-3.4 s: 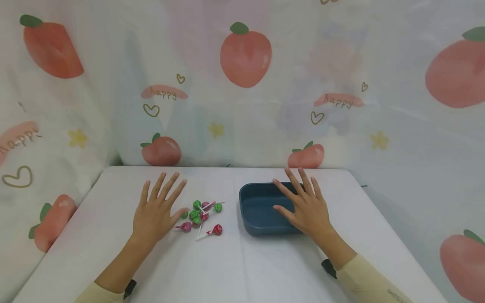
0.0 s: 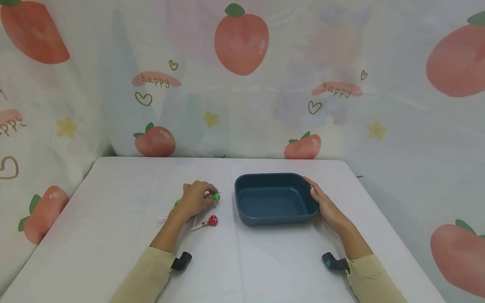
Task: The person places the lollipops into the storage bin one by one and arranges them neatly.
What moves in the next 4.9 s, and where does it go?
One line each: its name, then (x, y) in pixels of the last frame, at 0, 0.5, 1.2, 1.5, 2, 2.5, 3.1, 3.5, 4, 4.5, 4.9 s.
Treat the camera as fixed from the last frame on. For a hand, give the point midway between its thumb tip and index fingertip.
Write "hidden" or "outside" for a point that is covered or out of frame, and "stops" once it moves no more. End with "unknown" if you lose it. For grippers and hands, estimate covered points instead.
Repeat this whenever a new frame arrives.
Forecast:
green lollipop: (215, 197) (219, 191) (232, 184) (241, 181) (257, 186) (268, 188) (274, 191) (279, 190) stops
left hand: (226, 197) (229, 191) (243, 185) (252, 184) (268, 187) (279, 189) (285, 191) stops

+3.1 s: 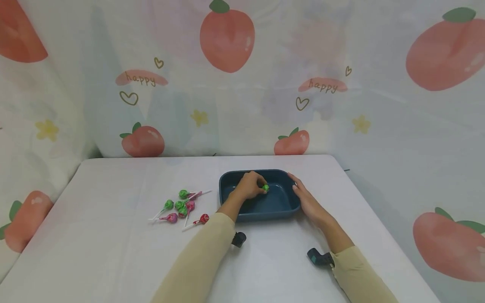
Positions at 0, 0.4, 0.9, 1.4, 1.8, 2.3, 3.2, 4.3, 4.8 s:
left hand: (275, 187) (278, 185) (278, 187) (278, 187) (278, 187) (277, 187) (278, 188) (269, 182) (260, 182)

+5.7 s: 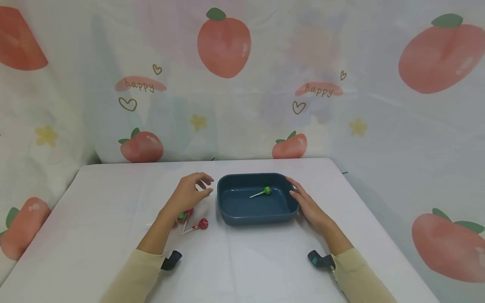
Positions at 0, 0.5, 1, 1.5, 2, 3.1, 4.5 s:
green lollipop: (166, 212) (166, 212) (166, 212) (166, 212) (165, 210) (165, 208) (187, 194)
left hand: (222, 186) (205, 195) (196, 201) (185, 202) (177, 208) (177, 209) (200, 195)

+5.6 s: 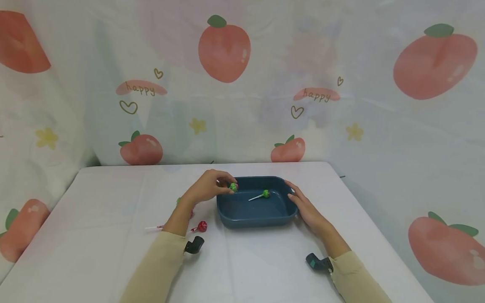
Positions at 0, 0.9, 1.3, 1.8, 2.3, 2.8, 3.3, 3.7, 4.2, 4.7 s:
green lollipop: (233, 187) (266, 194) (272, 193) (268, 197) (265, 198) stops
left hand: (243, 189) (276, 195) (283, 195) (278, 198) (276, 198) (275, 196) (275, 195) (274, 194) (269, 193) (259, 196)

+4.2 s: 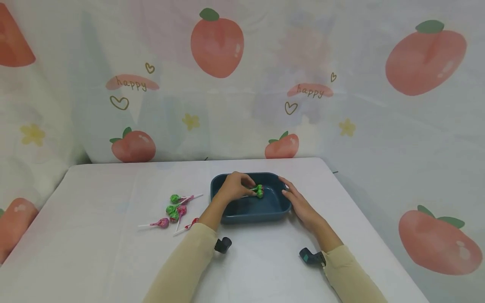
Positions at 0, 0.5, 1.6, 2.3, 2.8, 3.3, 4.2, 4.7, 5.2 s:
pink lollipop: (161, 223) (161, 223) (161, 223) (161, 223) (161, 223) (162, 223) (161, 220) (164, 213) (170, 203)
left hand: (263, 189) (254, 192) (210, 197) (177, 206) (171, 218) (177, 222) (175, 220) (177, 214) (182, 203)

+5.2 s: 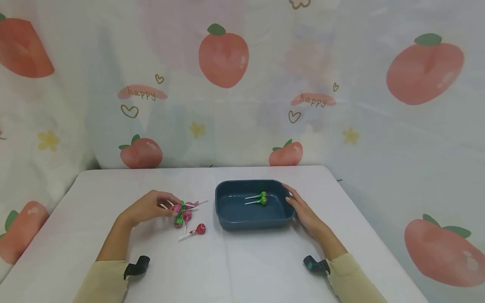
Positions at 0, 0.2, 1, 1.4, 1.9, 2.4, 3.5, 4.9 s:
pink lollipop: (176, 208) (182, 200) (206, 192) (219, 191) (229, 194) (243, 195) (263, 203) (264, 206)
left hand: (188, 208) (194, 201) (219, 193) (231, 192) (242, 195) (255, 196) (274, 204) (273, 206)

